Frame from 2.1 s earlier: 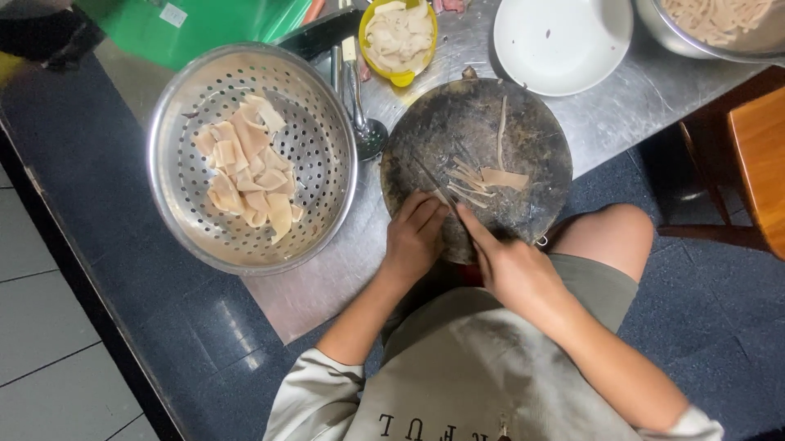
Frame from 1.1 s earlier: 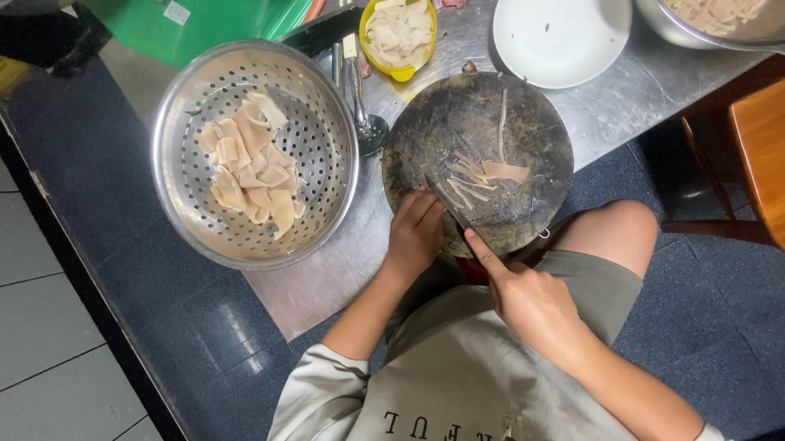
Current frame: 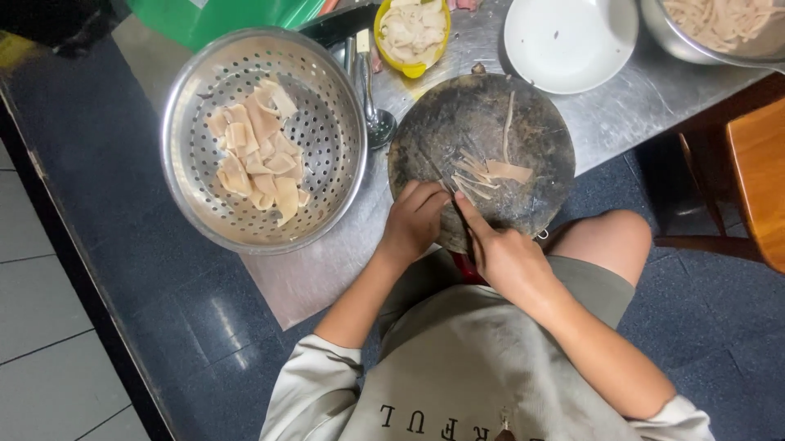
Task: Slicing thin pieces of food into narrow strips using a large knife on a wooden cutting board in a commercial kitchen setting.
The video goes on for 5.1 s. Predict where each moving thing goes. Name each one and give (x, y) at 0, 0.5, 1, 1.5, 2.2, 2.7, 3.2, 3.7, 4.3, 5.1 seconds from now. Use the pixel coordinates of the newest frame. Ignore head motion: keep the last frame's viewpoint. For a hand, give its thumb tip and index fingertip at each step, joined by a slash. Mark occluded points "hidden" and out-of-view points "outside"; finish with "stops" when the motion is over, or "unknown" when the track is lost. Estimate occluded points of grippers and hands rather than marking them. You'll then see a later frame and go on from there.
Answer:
large black-handled kitchen knife: (456, 202) (463, 226) (460, 215) (454, 200) (454, 215) (458, 219) (456, 217) (456, 214) (456, 211) (465, 228)
right hand: (478, 238)/(460, 196) (492, 274)/(469, 225) (490, 273)/(469, 220) (480, 245)/(459, 198) (484, 262)/(460, 212) (490, 273)/(466, 221) (491, 268)/(466, 220) (492, 263)/(467, 217) (492, 263)/(467, 214) (500, 276)/(474, 231)

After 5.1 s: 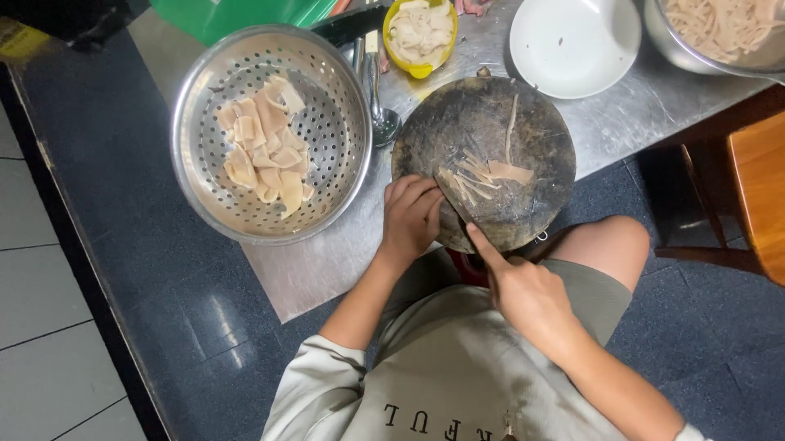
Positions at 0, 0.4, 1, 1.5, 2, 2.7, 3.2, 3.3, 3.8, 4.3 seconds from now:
large black-handled kitchen knife: (465, 225) (575, 217) (512, 222) (525, 223) (566, 206) outside outside outside outside (586, 238)
bunch of thin pale food strips: (470, 178) (470, 178) (479, 189) (484, 169) (518, 131) outside (780, 2) (780, 2) hidden hidden
flat pale piece of pork skin: (510, 173) (510, 173) (493, 179) (509, 168) (551, 130) hidden hidden hidden hidden hidden
left hand: (443, 196)/(441, 196) (440, 188)/(446, 176) (478, 186)/(487, 155) (487, 167)/(491, 155) (525, 124)/(529, 113) outside outside outside (778, 19)/(783, 22) (630, 16)/(628, 17)
right hand: (498, 274)/(473, 229) (587, 237)/(581, 190) (518, 237)/(512, 196) (531, 232)/(523, 190) (571, 210)/(564, 159) outside outside outside outside (609, 263)/(599, 225)

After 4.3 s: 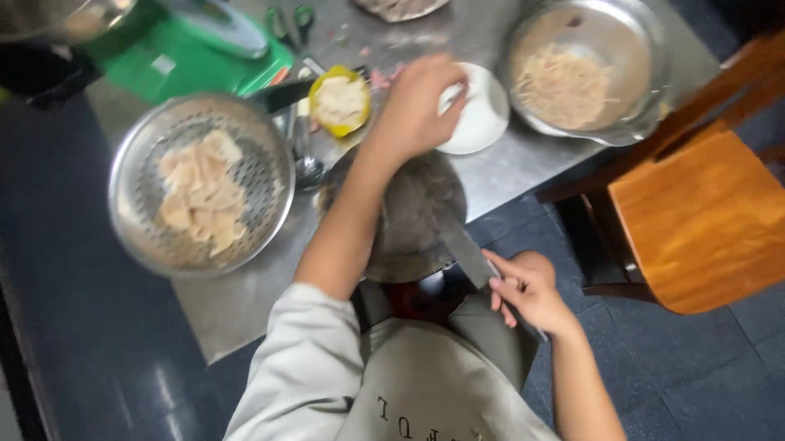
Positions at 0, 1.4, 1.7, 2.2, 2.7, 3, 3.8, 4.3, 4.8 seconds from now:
large black-handled kitchen knife: (476, 263) (475, 223) (468, 260) (429, 255) (526, 198) (601, 173) (385, 251) stops
flat pale piece of pork skin: hidden (380, 180) (379, 201) (384, 203) (370, 203) (374, 228) stops
left hand: (461, 93)/(461, 94) (385, 187)/(381, 180) (378, 207)/(374, 203) (386, 202)/(384, 197) (373, 202)/(374, 202) (373, 247)/(379, 243) (380, 239)/(378, 236) (379, 236)/(376, 231) (377, 232)/(371, 231)
right hand: (494, 283)/(485, 252) (493, 245)/(488, 210) (487, 275)/(474, 243) (445, 268)/(436, 240) (541, 217)/(543, 176) (599, 197)/(611, 160) (404, 298)/(387, 258) (402, 298)/(389, 257) (410, 288)/(390, 255)

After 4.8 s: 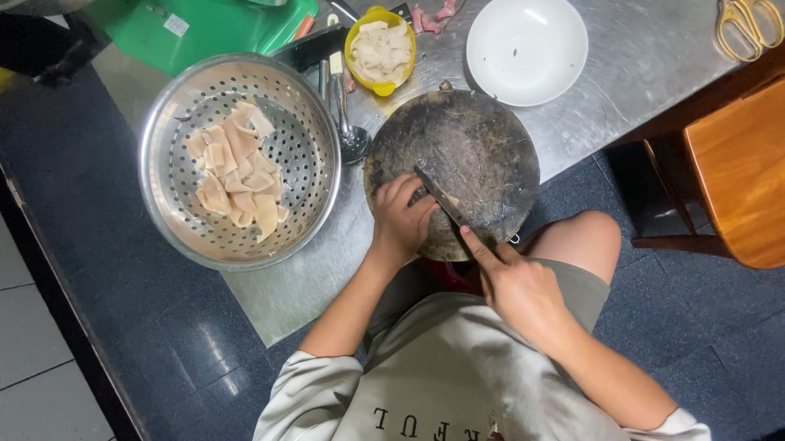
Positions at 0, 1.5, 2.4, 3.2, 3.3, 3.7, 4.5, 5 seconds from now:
large black-handled kitchen knife: (459, 222) (449, 199) (461, 205) (462, 200) (463, 200) (459, 194) (450, 178) (453, 176)
left hand: (439, 202)/(432, 202) (434, 211)/(443, 203) (433, 195)/(436, 200) (431, 195)/(440, 197) (432, 194)/(440, 197) (429, 191)/(438, 198) (433, 184)/(441, 179) (420, 184)/(444, 152)
right hand: (486, 269)/(462, 232) (488, 246)/(456, 208) (494, 256)/(472, 209) (499, 252)/(470, 211) (503, 251)/(471, 209) (504, 244)/(467, 206) (492, 223)/(458, 181) (493, 216)/(463, 182)

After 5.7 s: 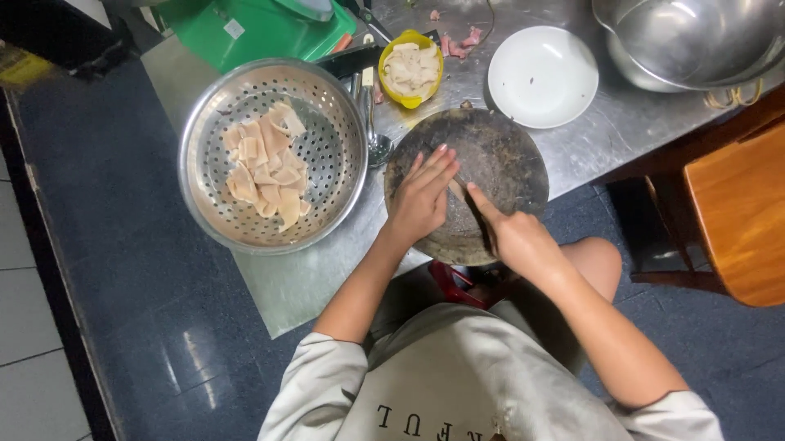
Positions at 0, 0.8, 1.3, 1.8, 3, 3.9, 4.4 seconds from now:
left hand: (441, 184)/(460, 162) (455, 200)/(455, 194) (450, 201)/(453, 195) (438, 192)/(456, 169) (449, 195)/(450, 185) (454, 195)/(451, 189) (450, 196)/(446, 196)
right hand: (494, 231)/(474, 187) (501, 255)/(476, 216) (503, 251)/(475, 210) (514, 244)/(481, 202) (507, 233)/(482, 196) (500, 252)/(475, 213) (498, 260)/(473, 217)

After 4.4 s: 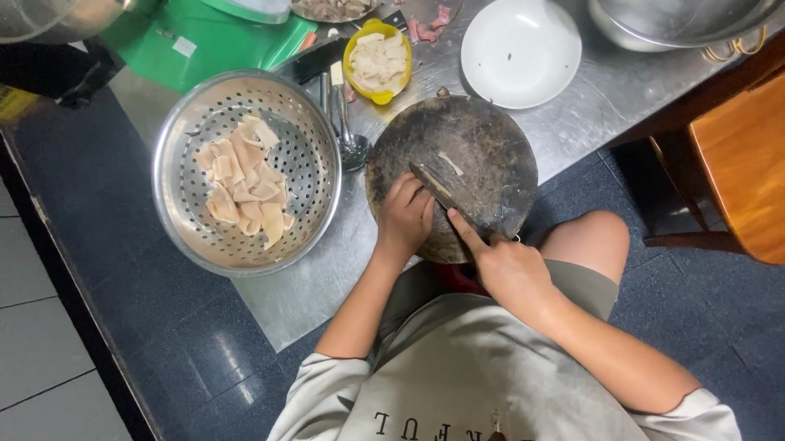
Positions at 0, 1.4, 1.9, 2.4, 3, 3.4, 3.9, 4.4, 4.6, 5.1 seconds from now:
left hand: (433, 193)/(429, 193) (432, 194)/(429, 194) (433, 195)/(429, 194) (433, 194)/(428, 196) (433, 194)/(429, 194) (415, 189)/(427, 171) (413, 191)/(436, 168) (413, 190)/(437, 169) (414, 189)/(439, 167) (430, 192)/(436, 186)
right hand: (487, 257)/(456, 215) (475, 248)/(450, 215) (479, 250)/(453, 212) (483, 249)/(455, 210) (483, 249)/(454, 207) (486, 246)/(457, 204) (491, 246)/(460, 202) (486, 245)/(458, 201) (488, 238)/(462, 195) (474, 231)/(457, 194)

